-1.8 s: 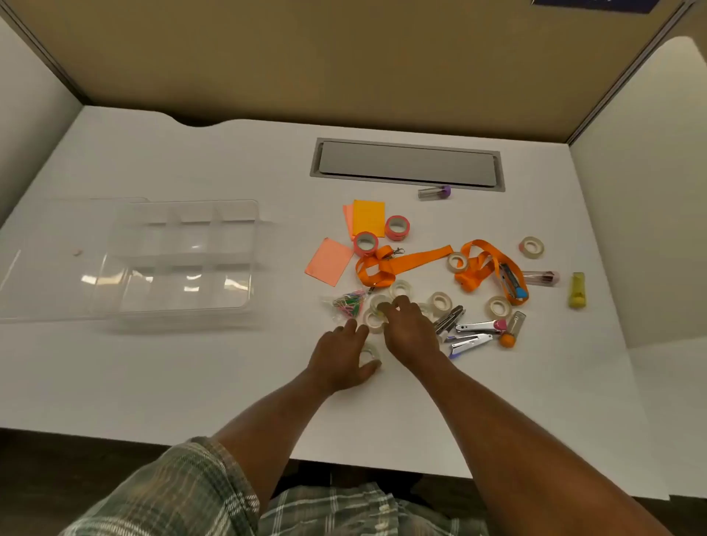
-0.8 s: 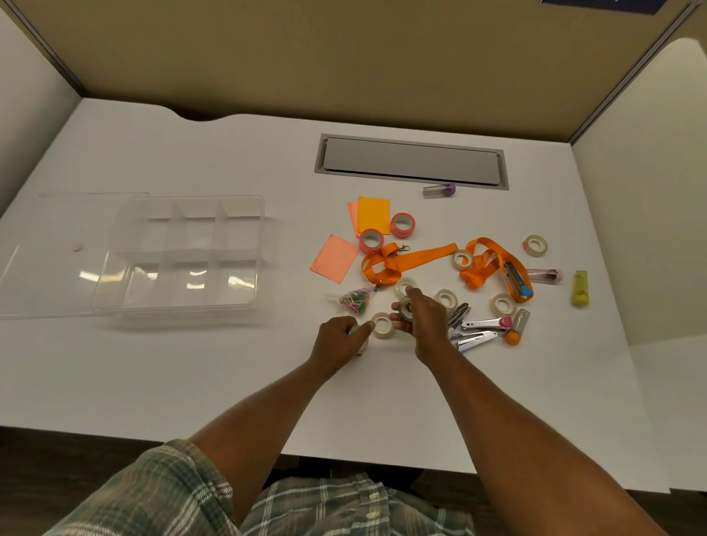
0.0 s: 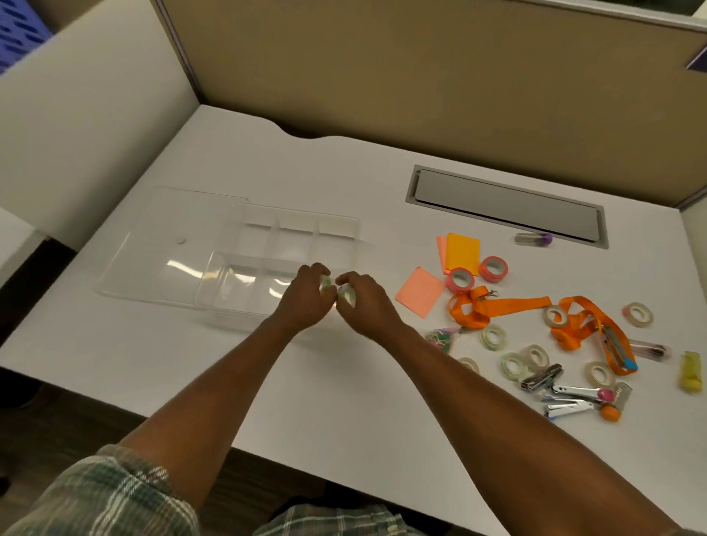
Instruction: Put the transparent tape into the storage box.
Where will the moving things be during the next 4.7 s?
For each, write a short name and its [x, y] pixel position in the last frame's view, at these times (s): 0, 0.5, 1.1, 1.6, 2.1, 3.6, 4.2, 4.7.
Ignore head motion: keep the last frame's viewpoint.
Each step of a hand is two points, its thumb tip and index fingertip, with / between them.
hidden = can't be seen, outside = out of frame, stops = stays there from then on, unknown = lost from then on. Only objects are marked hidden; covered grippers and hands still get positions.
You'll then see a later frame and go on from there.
transparent tape roll: [326, 284] [321, 309] [333, 319] [325, 324] [317, 328] stops
transparent tape roll: [347, 294] [326, 305] [337, 312] stops
transparent tape roll: [468, 366] [468, 366] [468, 366] [468, 366] [468, 366] [326, 311] stops
transparent tape roll: [494, 337] [494, 337] [494, 337] [494, 337] [494, 337] [342, 307] [346, 303] [350, 299]
transparent tape roll: [514, 366] [514, 366] [514, 366] [514, 366] [514, 366] [514, 366] [514, 366] [502, 375]
left hand: [332, 288]/[325, 276] [326, 322]/[322, 294] [338, 326]/[332, 302] [375, 312]/[371, 290] [476, 386]/[476, 358] [330, 323]/[327, 297] [378, 320]/[377, 294] [496, 378]/[494, 349]
right hand: [342, 297]/[341, 283] [325, 311]/[324, 291] [330, 325]/[334, 300] [392, 327]/[395, 306] [497, 363]/[505, 336] [344, 315]/[341, 287] [400, 331]/[407, 308] [510, 367]/[519, 344]

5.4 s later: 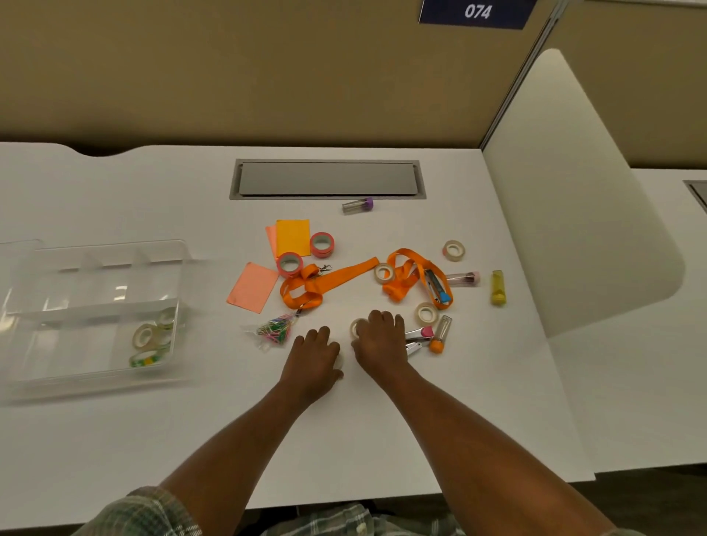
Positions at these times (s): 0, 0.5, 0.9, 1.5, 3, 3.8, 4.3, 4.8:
transparent tape roll: [337, 360] [293, 348] [154, 337] [105, 342] hidden hidden hidden hidden
transparent tape roll: [358, 328] [320, 317] [216, 305] [159, 325] hidden hidden hidden hidden
transparent tape roll: [383, 273] [383, 273] [383, 273] [383, 273] [383, 273] [360, 290] [286, 301] [155, 321]
transparent tape roll: [426, 315] [426, 315] [426, 315] [426, 315] hidden [405, 305] [334, 300] [180, 318]
left hand: [341, 374]/[330, 354] [305, 355]/[291, 341] [181, 343]/[168, 323] [135, 349]/[127, 315] [369, 316]/[372, 290] [368, 308]/[364, 300] [285, 293]/[272, 288] [148, 321]/[147, 313]
right hand: [355, 338]/[363, 325] [310, 319]/[324, 324] [194, 309]/[204, 307] [151, 337]/[145, 303] [410, 309]/[423, 294] [393, 307]/[410, 287] [313, 307]/[328, 285] [161, 334]/[176, 304]

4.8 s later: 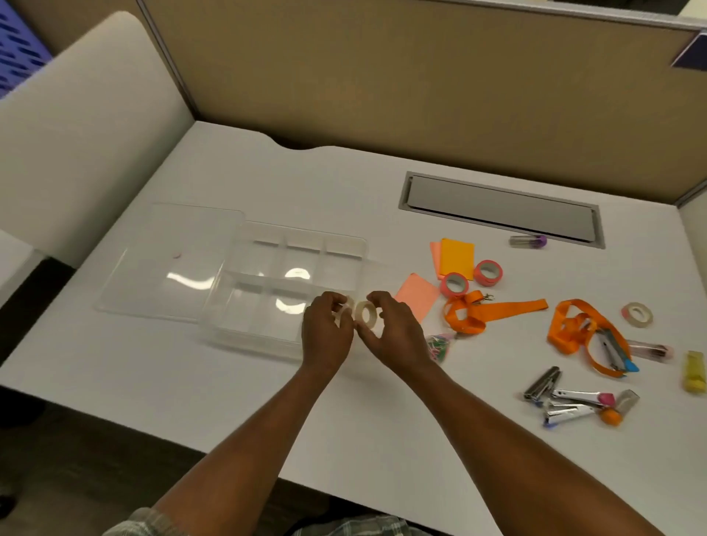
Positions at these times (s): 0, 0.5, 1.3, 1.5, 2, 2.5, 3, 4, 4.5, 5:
transparent tape roll: [345, 311] [322, 320] hidden hidden hidden hidden hidden hidden hidden hidden
transparent tape roll: [366, 314] [332, 324] hidden hidden hidden hidden hidden hidden hidden hidden
transparent tape roll: [636, 314] [636, 314] [636, 314] [636, 314] [634, 312] [617, 312] [580, 304] [323, 313] [333, 326] [333, 326]
left hand: [346, 310]/[346, 303] [315, 319]/[319, 312] [474, 377]/[479, 339] [504, 381]/[511, 344] [509, 385]/[515, 348] [510, 385]/[514, 347] [511, 385]/[517, 350] [401, 402]/[413, 374] [413, 397]/[418, 370] [435, 350]/[431, 340]
right hand: [355, 325]/[369, 300] [326, 340]/[333, 314] [486, 350]/[497, 329] [538, 356]/[552, 338] [618, 325]/[643, 313] [627, 322]/[631, 303] [579, 308]/[594, 292] [323, 323]/[322, 300] [348, 322]/[351, 299] [469, 350]/[477, 337]

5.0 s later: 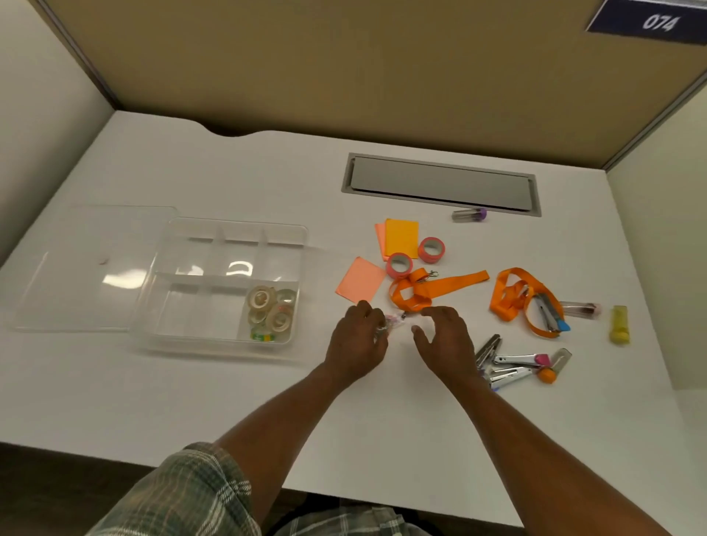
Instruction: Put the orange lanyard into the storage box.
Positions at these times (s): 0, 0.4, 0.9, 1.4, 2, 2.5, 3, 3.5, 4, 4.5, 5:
orange lanyard: [423, 290] [424, 291] [441, 293] [477, 198] [412, 198] [411, 257] [449, 300] [439, 301] [456, 303] stops
orange lanyard: [518, 297] [518, 297] [518, 297] [518, 297] [518, 297] [518, 297] [518, 297] [512, 294] [527, 276] [567, 230] [554, 224]
blue stapler: [551, 313] [551, 313] [551, 313] [551, 313] [551, 313] [551, 313] [551, 313] [551, 313] [551, 313] [519, 303] hidden
left hand: [382, 332]/[379, 322] [422, 322]/[417, 304] [437, 282]/[436, 278] [512, 146]/[513, 141] [424, 65]/[436, 76] [430, 261]/[429, 246] [450, 291]/[454, 294] [443, 287]/[446, 291] [460, 288]/[462, 292] stops
right hand: [416, 329]/[424, 314] [442, 334]/[449, 320] [446, 320]/[459, 292] [426, 284]/[431, 276] [378, 240]/[374, 251] [412, 254]/[399, 250] [500, 279]/[500, 281] [505, 312]/[500, 301] [525, 240]/[524, 238] [584, 187]/[583, 186] [600, 169]/[596, 166]

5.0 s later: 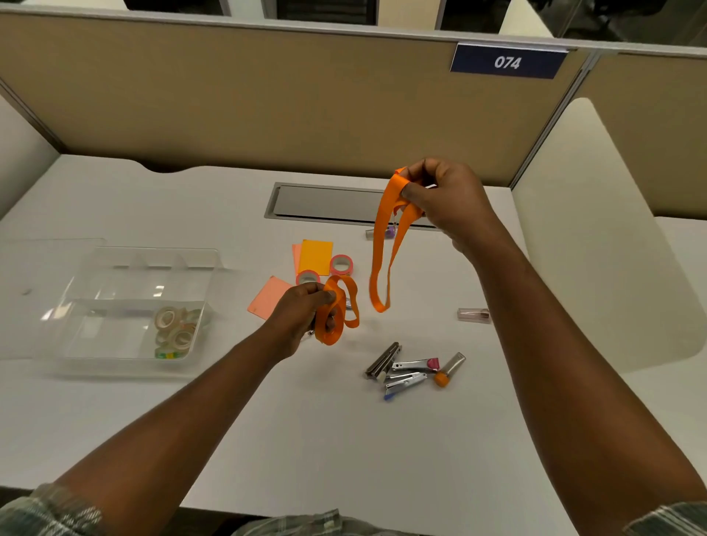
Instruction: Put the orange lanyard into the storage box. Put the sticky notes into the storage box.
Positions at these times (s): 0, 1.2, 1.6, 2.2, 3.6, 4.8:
orange lanyard: [335, 308] [146, 215] [163, 215] [186, 266] [194, 266] [192, 277]
orange lanyard: [389, 232] [146, 269] [161, 256] [184, 282] [188, 282] [190, 284]
red tape roll: [307, 279] [307, 279] [307, 279] [307, 279] [307, 279] [298, 292]
left hand: [330, 292]/[332, 297] [125, 215]/[128, 205] [127, 215]/[127, 201] [176, 266]/[184, 252] [184, 267]/[187, 276] [280, 313]/[254, 292]
right hand: [403, 182]/[403, 180] [151, 246]/[152, 275] [166, 238]/[160, 250] [188, 257]/[181, 258] [179, 283]/[179, 275] [312, 312]/[323, 311]

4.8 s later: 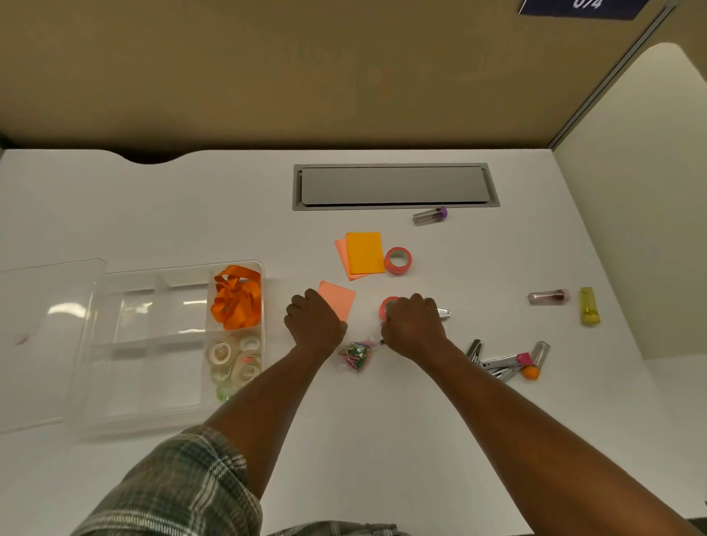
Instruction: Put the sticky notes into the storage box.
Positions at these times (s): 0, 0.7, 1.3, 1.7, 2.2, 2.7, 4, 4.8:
pink sticky note pad: [336, 301] [335, 304] [340, 283] [381, 291] [404, 294] [407, 294] [347, 314] [378, 325]
orange and pink sticky note stack: [362, 253] [362, 253] [362, 253] [362, 253] [373, 259] [373, 269] [331, 275] [346, 302]
left hand: [346, 324]/[312, 304] [327, 313]/[305, 302] [326, 288]/[323, 294] [352, 265]/[336, 258] [371, 268]/[355, 236] [371, 272]/[348, 245] [319, 261]/[321, 239] [332, 268]/[332, 267]
right hand: [389, 321]/[397, 317] [348, 297]/[358, 286] [350, 280]/[352, 281] [391, 289]/[393, 292] [411, 294]/[411, 298] [414, 294]/[414, 295] [368, 289]/[356, 285] [380, 327]/[380, 314]

